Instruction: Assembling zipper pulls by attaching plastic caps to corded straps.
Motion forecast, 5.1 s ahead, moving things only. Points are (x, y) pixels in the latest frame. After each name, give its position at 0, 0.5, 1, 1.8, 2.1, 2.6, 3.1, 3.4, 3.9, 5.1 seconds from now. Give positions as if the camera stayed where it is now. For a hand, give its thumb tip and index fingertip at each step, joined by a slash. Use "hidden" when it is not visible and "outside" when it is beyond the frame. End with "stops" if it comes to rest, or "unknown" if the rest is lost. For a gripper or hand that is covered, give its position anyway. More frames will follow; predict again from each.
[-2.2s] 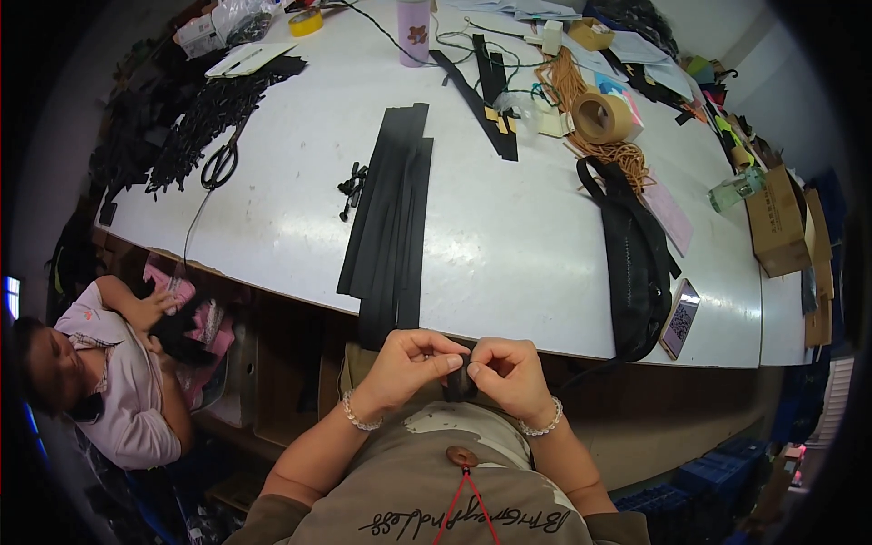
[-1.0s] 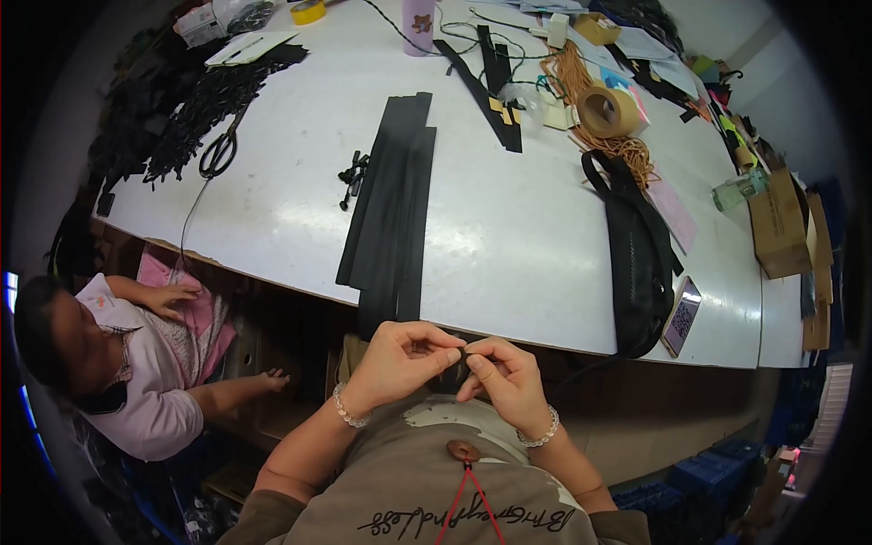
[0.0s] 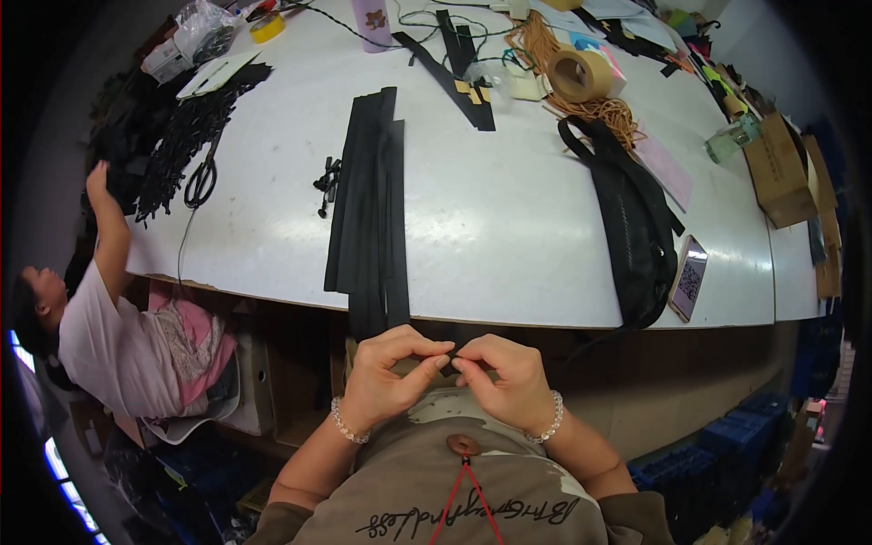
black zipper tape strip: (447, 362) (450, 353) (450, 352) (446, 356) (451, 351) (457, 357) (475, 364) (473, 368) (467, 369) (466, 352)
black zipper slider with pull tab: hidden (450, 345) (452, 345) (450, 346) (447, 326) (463, 326) (479, 357) (478, 357) (472, 357) (472, 337)
left hand: (443, 361)/(448, 347) (441, 364)/(435, 348) (440, 366)/(435, 354) (442, 362)/(437, 352) (448, 358)/(442, 348) (455, 374)/(448, 366) (470, 368)/(471, 357) (466, 365)/(469, 352) (465, 364)/(468, 357) (464, 331)/(471, 333)
right hand: (464, 365)/(467, 364) (464, 363)/(461, 354) (462, 367)/(468, 361) (458, 367)/(464, 360) (461, 358)/(463, 349) (475, 362)/(476, 352) (486, 371)/(483, 367) (483, 368)/(483, 368) (475, 365)/(477, 368) (483, 335)/(482, 339)

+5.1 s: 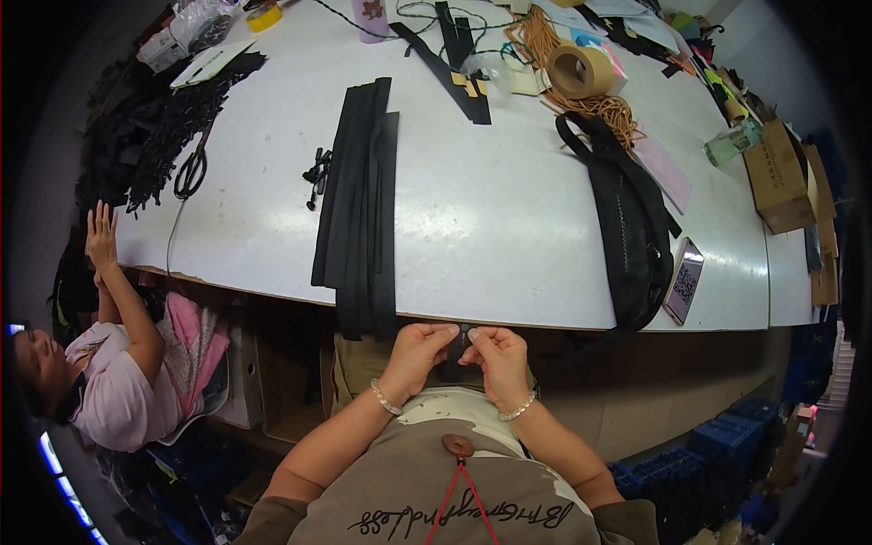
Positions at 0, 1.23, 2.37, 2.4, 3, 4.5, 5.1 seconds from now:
left hand: (455, 328)/(461, 331) (456, 332)/(460, 330) (458, 332)/(458, 334) (460, 332)/(460, 334) (452, 332)/(458, 338) (455, 336)/(456, 335) (458, 356)/(457, 346)

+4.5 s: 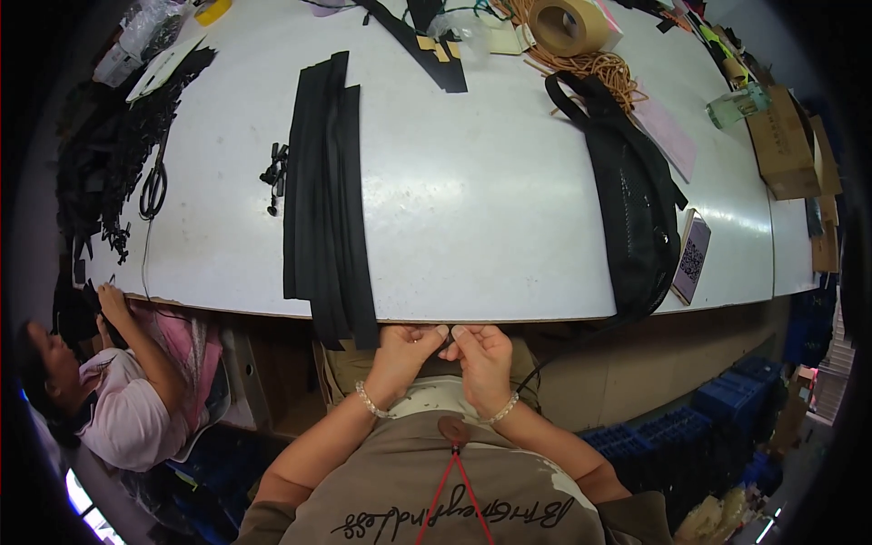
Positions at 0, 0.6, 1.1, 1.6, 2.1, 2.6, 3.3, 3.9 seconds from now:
black zipper tape strip: (444, 346) (453, 348) (456, 352) (473, 365) (514, 368) (443, 368) (401, 358) (398, 357)
black zipper slider with pull tab: hidden (459, 333) (456, 337) (481, 332) (524, 339) (488, 339) (453, 325) (440, 320)
left hand: (445, 332)/(446, 330) (447, 361)/(445, 351) (448, 362)/(449, 349) (466, 372)/(470, 362) (503, 372)/(514, 357) (458, 368)/(458, 361) (433, 350)/(421, 345) (419, 349)/(403, 343)
right hand: (460, 330)/(458, 329) (467, 352)/(468, 347) (465, 361)/(466, 345) (486, 370)/(485, 357) (519, 371)/(521, 353) (484, 378)/(493, 335) (564, 392)/(564, 382) (619, 456)/(601, 463)

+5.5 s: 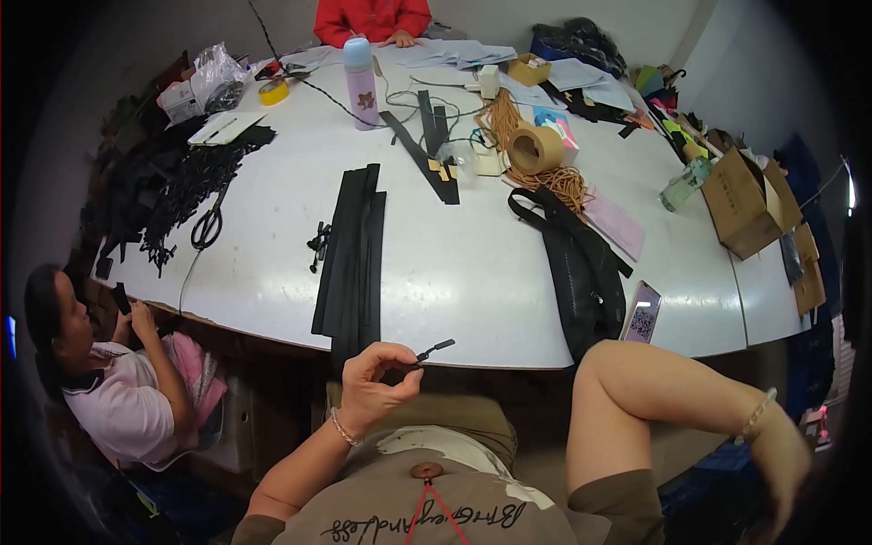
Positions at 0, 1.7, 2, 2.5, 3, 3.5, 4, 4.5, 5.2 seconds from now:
black zipper tape strip: (396, 372) (398, 367) (388, 372) (413, 373) (404, 364) (398, 364) (407, 376) (417, 375) (422, 371)
black zipper slider with pull tab: (435, 350) (431, 343) (423, 347) (424, 350) (413, 337) (403, 333) (421, 346) (421, 344) (424, 353)
left hand: (419, 372)/(410, 357) (416, 366)/(405, 351) (411, 372)/(402, 358) (416, 378)/(410, 363) (403, 364)/(401, 354) (395, 364)/(391, 355) (411, 378)/(407, 368) (415, 372)/(409, 348) (420, 373)/(419, 368)

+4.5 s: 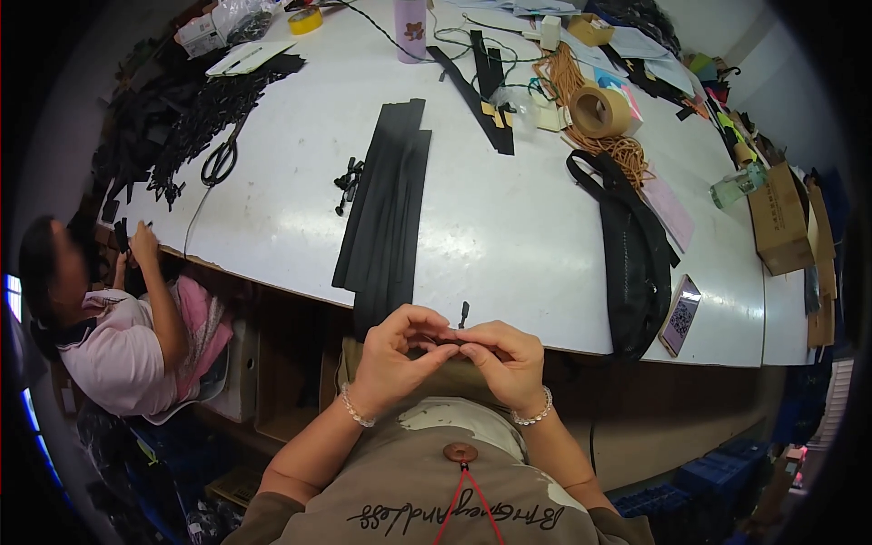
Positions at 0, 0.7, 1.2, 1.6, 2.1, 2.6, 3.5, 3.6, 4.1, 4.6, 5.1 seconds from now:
black zipper slider with pull tab: (463, 316) (463, 325) (456, 322) (458, 324) (456, 327) (455, 332) (457, 339) (458, 340) (459, 343) hidden hidden
left hand: (453, 348)/(449, 318) (457, 347)/(455, 341) (458, 351)/(459, 341) (457, 351)/(455, 344) (456, 350)/(452, 347) (456, 349)/(453, 343) (446, 342)/(451, 328) (445, 343)/(452, 329) (449, 350)/(453, 340) (452, 354)/(455, 342) (457, 359)/(459, 345)
right hand: (468, 349)/(464, 334) (475, 340)/(469, 330) (474, 343)/(468, 332) (476, 341)/(470, 333) (471, 343)/(465, 332) (469, 342)/(462, 331) (460, 353)/(464, 353) (460, 353)/(463, 354) (462, 356)/(473, 363) stops

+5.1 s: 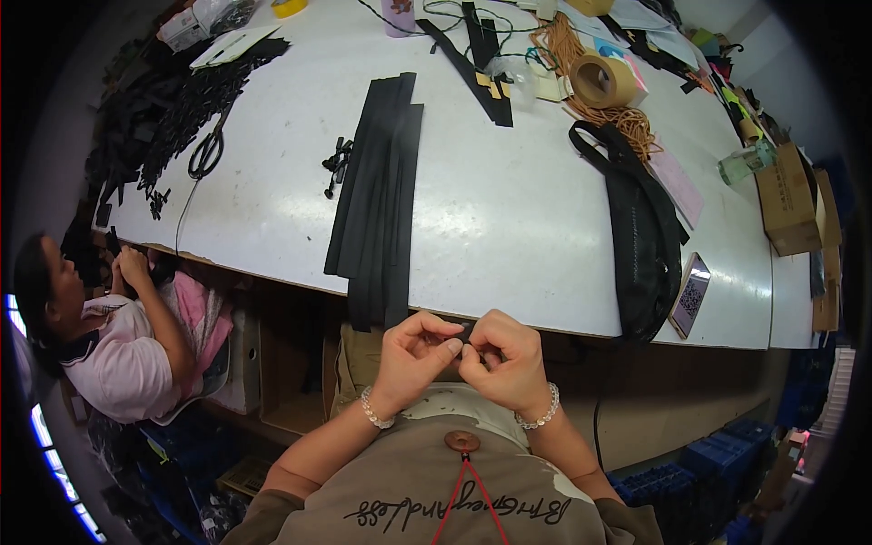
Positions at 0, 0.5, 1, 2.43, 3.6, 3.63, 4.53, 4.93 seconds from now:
right hand: (471, 350)/(481, 351) (474, 354)/(483, 353) (476, 344)/(478, 345) (477, 345)/(485, 348) (473, 348)/(478, 345) (474, 347)/(478, 345) (477, 348)/(473, 331) (474, 348)/(470, 335)

